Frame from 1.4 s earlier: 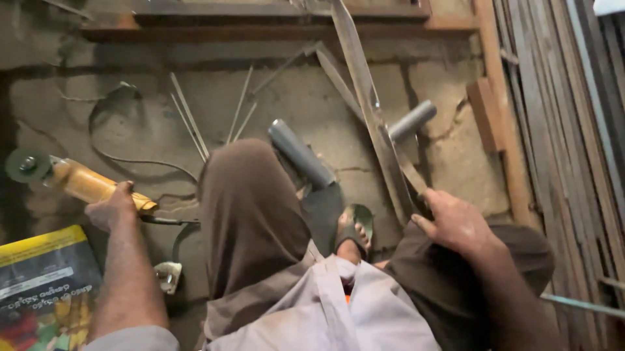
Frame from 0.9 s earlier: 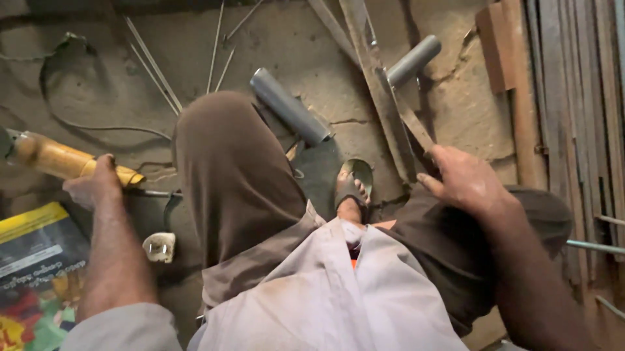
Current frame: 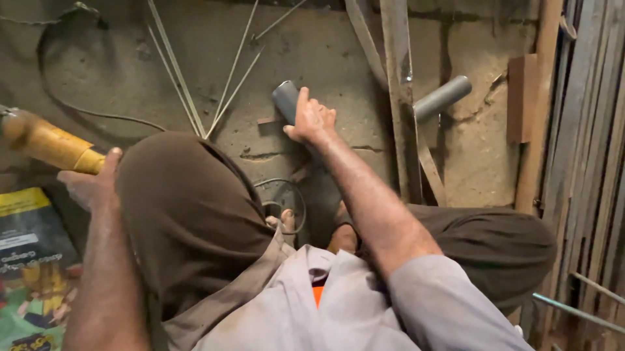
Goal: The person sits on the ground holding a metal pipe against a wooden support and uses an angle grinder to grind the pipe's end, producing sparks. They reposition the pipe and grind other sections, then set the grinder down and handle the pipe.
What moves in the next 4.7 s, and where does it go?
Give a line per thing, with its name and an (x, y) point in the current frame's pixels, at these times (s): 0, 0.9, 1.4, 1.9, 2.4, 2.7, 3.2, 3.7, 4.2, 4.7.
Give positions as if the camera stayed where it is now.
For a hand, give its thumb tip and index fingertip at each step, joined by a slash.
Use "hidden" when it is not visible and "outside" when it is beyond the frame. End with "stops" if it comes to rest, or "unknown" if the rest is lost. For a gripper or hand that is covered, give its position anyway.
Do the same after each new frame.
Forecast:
yellow angle grinder: (47, 142) (105, 164) (133, 174) stops
gray metal pipe: (296, 110) (377, 116) (462, 87) (478, 88) (480, 79) (478, 77) (477, 75) (458, 80) (453, 84) (450, 85)
right hand: (275, 128)/(302, 73) (374, 114)/(406, 89) (499, 73)/(527, 54) (511, 75)/(545, 64) (512, 60)/(553, 56) (509, 54)/(549, 53) (505, 50)/(549, 51) (477, 55)/(519, 58) (466, 83)/(514, 61) (461, 84)/(518, 62)

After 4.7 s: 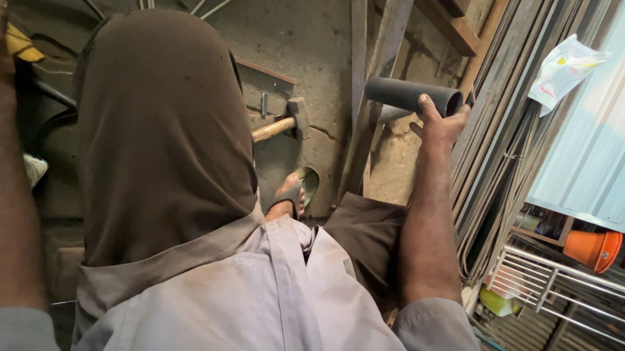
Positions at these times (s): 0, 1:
yellow angle grinder: (19, 44) outside
right hand: (423, 98)/(461, 98) (416, 102)/(456, 86)

